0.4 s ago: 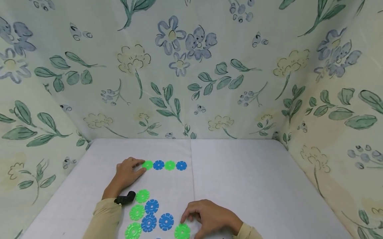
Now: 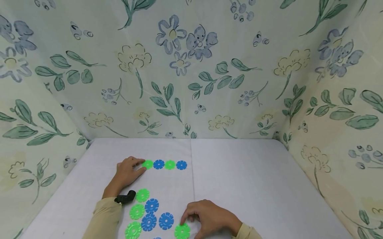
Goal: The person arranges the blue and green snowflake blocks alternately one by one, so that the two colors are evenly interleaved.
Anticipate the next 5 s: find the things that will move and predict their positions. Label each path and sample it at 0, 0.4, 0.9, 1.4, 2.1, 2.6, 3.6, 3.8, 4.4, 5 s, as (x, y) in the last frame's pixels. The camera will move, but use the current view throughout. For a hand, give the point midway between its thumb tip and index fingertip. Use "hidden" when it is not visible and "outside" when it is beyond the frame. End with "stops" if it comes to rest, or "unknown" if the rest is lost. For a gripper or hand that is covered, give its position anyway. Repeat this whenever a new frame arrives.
green snowflake block: (182, 232) (182, 232) (182, 231) (182, 232) (181, 231) (180, 231) (182, 226) (183, 224) (189, 190) (191, 168)
right hand: (189, 235) (187, 233) (186, 234) (186, 233) (185, 233) (183, 235) (185, 229) (186, 226) (191, 194) (193, 171)

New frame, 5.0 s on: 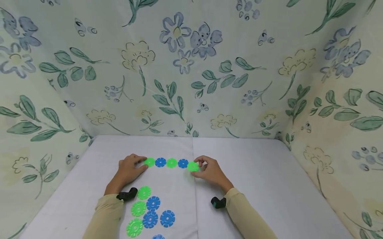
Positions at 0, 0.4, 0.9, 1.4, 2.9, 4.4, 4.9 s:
right hand: (195, 169) (197, 164) (198, 163) (198, 164) (198, 163) (194, 168) (186, 183)

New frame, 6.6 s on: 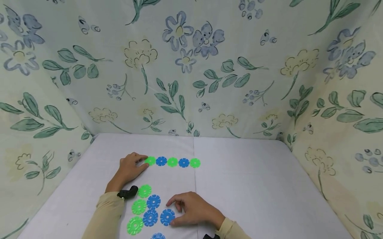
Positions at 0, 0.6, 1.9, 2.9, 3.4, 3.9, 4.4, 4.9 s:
blue snowflake block: (168, 217) (168, 217) (167, 218) (168, 217) (170, 211) (176, 194) (189, 175) (201, 165)
right hand: (171, 216) (170, 218) (171, 219) (173, 213) (174, 205) (181, 189) (195, 172) (208, 163)

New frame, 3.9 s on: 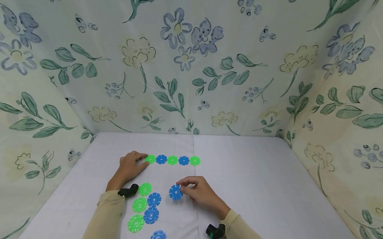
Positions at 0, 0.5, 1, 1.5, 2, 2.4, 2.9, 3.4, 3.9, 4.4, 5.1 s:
blue snowflake block: (176, 193) (189, 174) (200, 164) (205, 158) (207, 159) (206, 160) stops
right hand: (181, 187) (195, 170) (207, 161) (212, 156) (214, 157) (214, 159) (214, 160) (214, 160) (214, 161) (214, 161) (201, 160)

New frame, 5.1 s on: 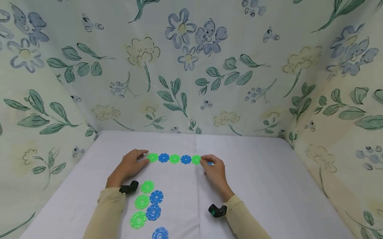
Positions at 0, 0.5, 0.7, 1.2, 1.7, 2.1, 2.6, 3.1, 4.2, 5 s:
green snowflake block: (147, 187) (147, 187) (147, 187) (147, 187) (147, 187) (147, 187) (148, 186) (149, 186) (151, 183) (149, 175)
blue snowflake block: (153, 212) (153, 212) (153, 212) (153, 212) (153, 212) (153, 212) (153, 211) (153, 212) (154, 210) (157, 196)
left hand: (151, 156) (152, 161) (153, 164) (148, 175) (149, 182) (150, 185) (150, 187) (150, 187) (153, 184) (149, 172)
right hand: (203, 159) (179, 168) (173, 174) (162, 195) (155, 210) (155, 212) (154, 214) (155, 214) (155, 212) (159, 199)

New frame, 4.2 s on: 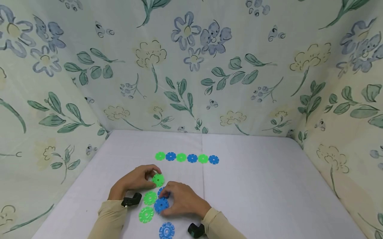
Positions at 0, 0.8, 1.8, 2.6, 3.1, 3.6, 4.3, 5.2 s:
green snowflake block: (158, 180) (156, 173) (155, 164) (156, 166) stops
blue snowflake block: (162, 206) (164, 193) (169, 166) (168, 166) stops
left hand: (160, 181) (157, 170) (155, 161) (156, 163) stops
right hand: (162, 207) (165, 195) (172, 166) (170, 167) (169, 168) (169, 169) (169, 169) (168, 174)

